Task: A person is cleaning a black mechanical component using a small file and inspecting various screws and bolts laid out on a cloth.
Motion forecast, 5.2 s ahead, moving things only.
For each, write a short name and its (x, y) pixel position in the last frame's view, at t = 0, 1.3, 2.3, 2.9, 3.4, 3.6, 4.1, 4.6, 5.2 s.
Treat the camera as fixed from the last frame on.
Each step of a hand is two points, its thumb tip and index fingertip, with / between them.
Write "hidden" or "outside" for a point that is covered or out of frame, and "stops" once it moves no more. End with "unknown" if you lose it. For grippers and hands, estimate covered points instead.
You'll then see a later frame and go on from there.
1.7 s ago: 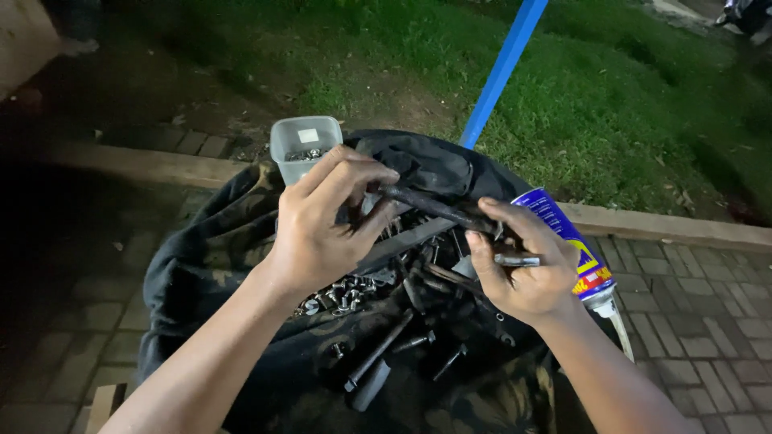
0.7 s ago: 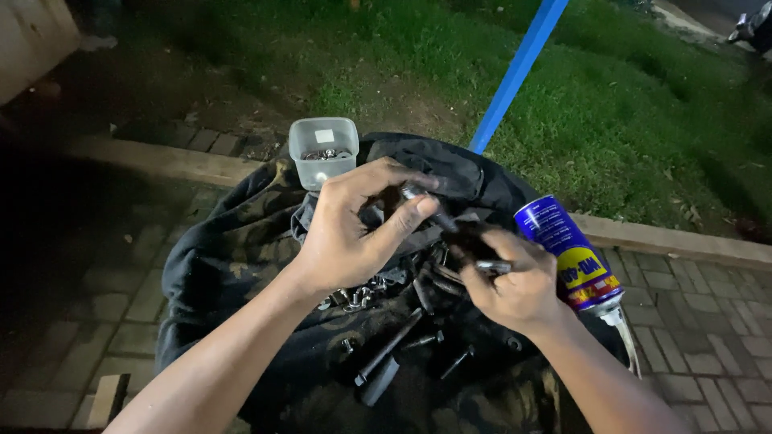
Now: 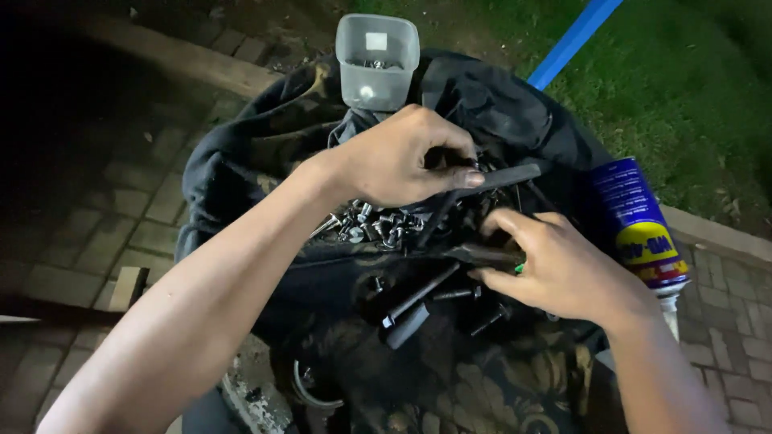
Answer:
small black wire brush: (497, 257) (491, 236) (500, 231) (493, 228) (485, 215) (479, 212) (485, 215) (486, 211) (476, 221)
left hand: (482, 182)/(456, 186) (462, 170)/(424, 166) (458, 167)/(430, 166) (457, 166)/(428, 167) (458, 166)/(430, 174) (454, 165)/(427, 171) (460, 166)/(437, 175) (459, 167)/(436, 176) (451, 163)/(424, 172)
right hand: (481, 276)/(485, 245) (479, 245)/(476, 228) (517, 248)/(484, 233) (511, 244)/(487, 227) (497, 225)/(481, 200) (488, 221)/(470, 194) (470, 216)/(507, 224) (470, 211)/(511, 230) (464, 220)/(499, 241)

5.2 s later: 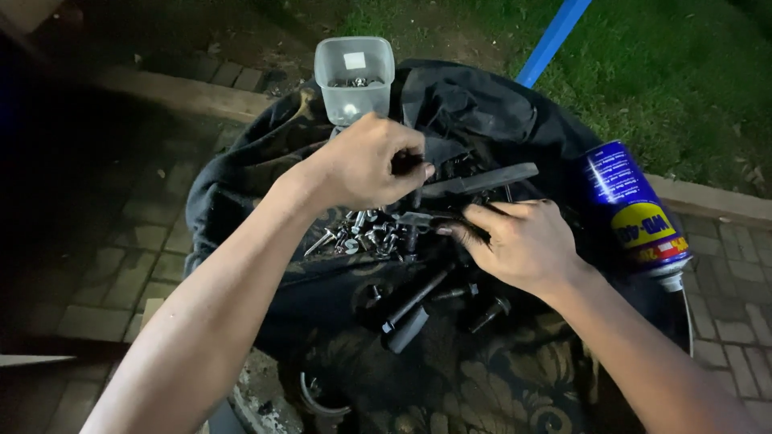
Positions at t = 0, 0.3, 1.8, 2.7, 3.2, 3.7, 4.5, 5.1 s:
small black wire brush: (461, 221) (456, 239) (474, 218) stops
right hand: (449, 221)/(485, 238) (445, 241)/(482, 245) (458, 219)/(500, 229) (457, 219)/(499, 228) (458, 219)/(499, 229) (456, 217)/(499, 230) (458, 218)/(497, 228) (457, 224)/(494, 229)

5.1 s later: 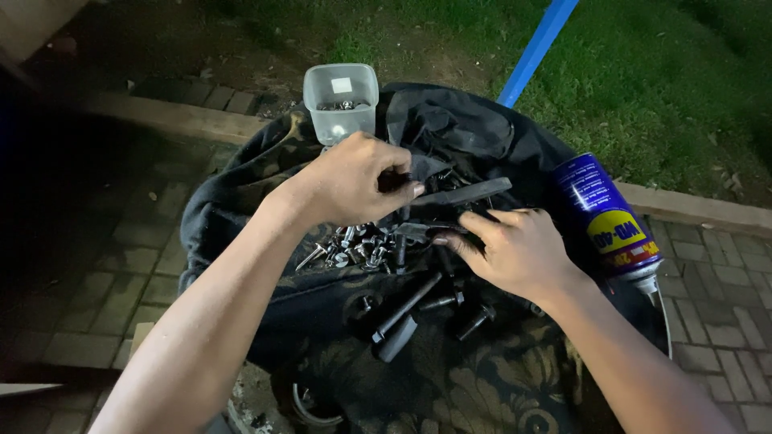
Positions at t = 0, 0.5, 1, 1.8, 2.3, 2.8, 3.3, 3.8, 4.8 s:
small black wire brush: (456, 230) (457, 231) (449, 247) (457, 230) (455, 256) (461, 232) (460, 232) (460, 232) (470, 230)
right hand: (441, 235)/(476, 239) (442, 239)/(477, 242) (440, 253)/(466, 247) (450, 235)/(487, 250) (444, 261)/(472, 259) (445, 237)/(482, 242) (443, 236)/(478, 240) (444, 238)/(479, 240) (453, 234)/(493, 243)

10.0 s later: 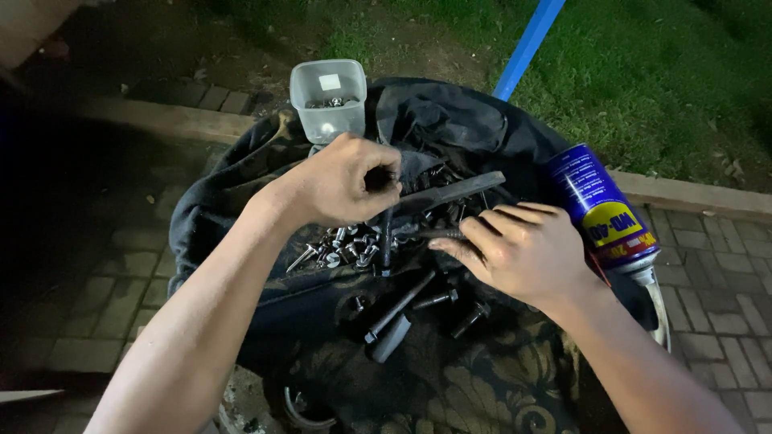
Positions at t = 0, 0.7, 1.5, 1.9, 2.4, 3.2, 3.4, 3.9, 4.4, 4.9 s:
small black wire brush: (452, 234) (451, 236) (452, 234) (451, 237) (451, 235) (459, 235) (459, 235) (455, 233) (454, 236) (435, 256)
right hand: (437, 243)/(475, 241) (435, 242)/(473, 241) (436, 239)/(476, 240) (436, 244)/(476, 242) (436, 243)/(478, 242) (439, 241)/(482, 241) (439, 239)/(481, 241) (438, 238)/(477, 242) (438, 237)/(477, 241) (422, 264)/(455, 255)

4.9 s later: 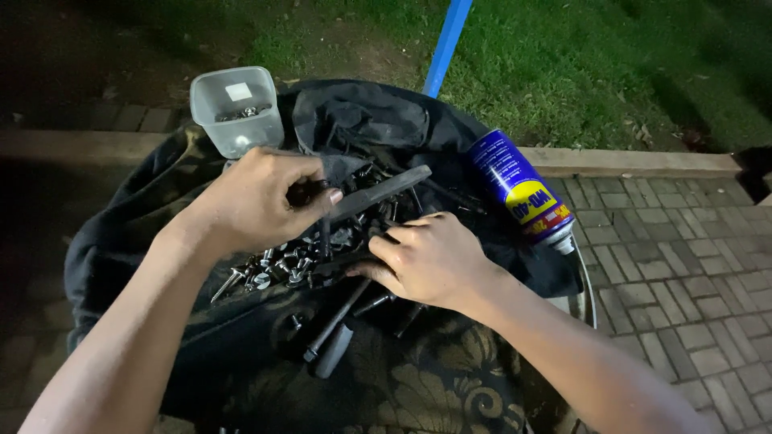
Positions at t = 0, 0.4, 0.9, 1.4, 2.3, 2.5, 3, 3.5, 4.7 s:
small black wire brush: (368, 258) (368, 260) (367, 259) (372, 239) (375, 246) (374, 259) (377, 261) (372, 261) (388, 260)
right hand: (356, 269)/(388, 254) (362, 272)/(389, 258) (361, 271)/(389, 256) (358, 251)/(389, 238) (363, 256)/(393, 244) (365, 269)/(393, 257) (365, 272)/(398, 267) (367, 271)/(393, 257) (383, 269)/(405, 258)

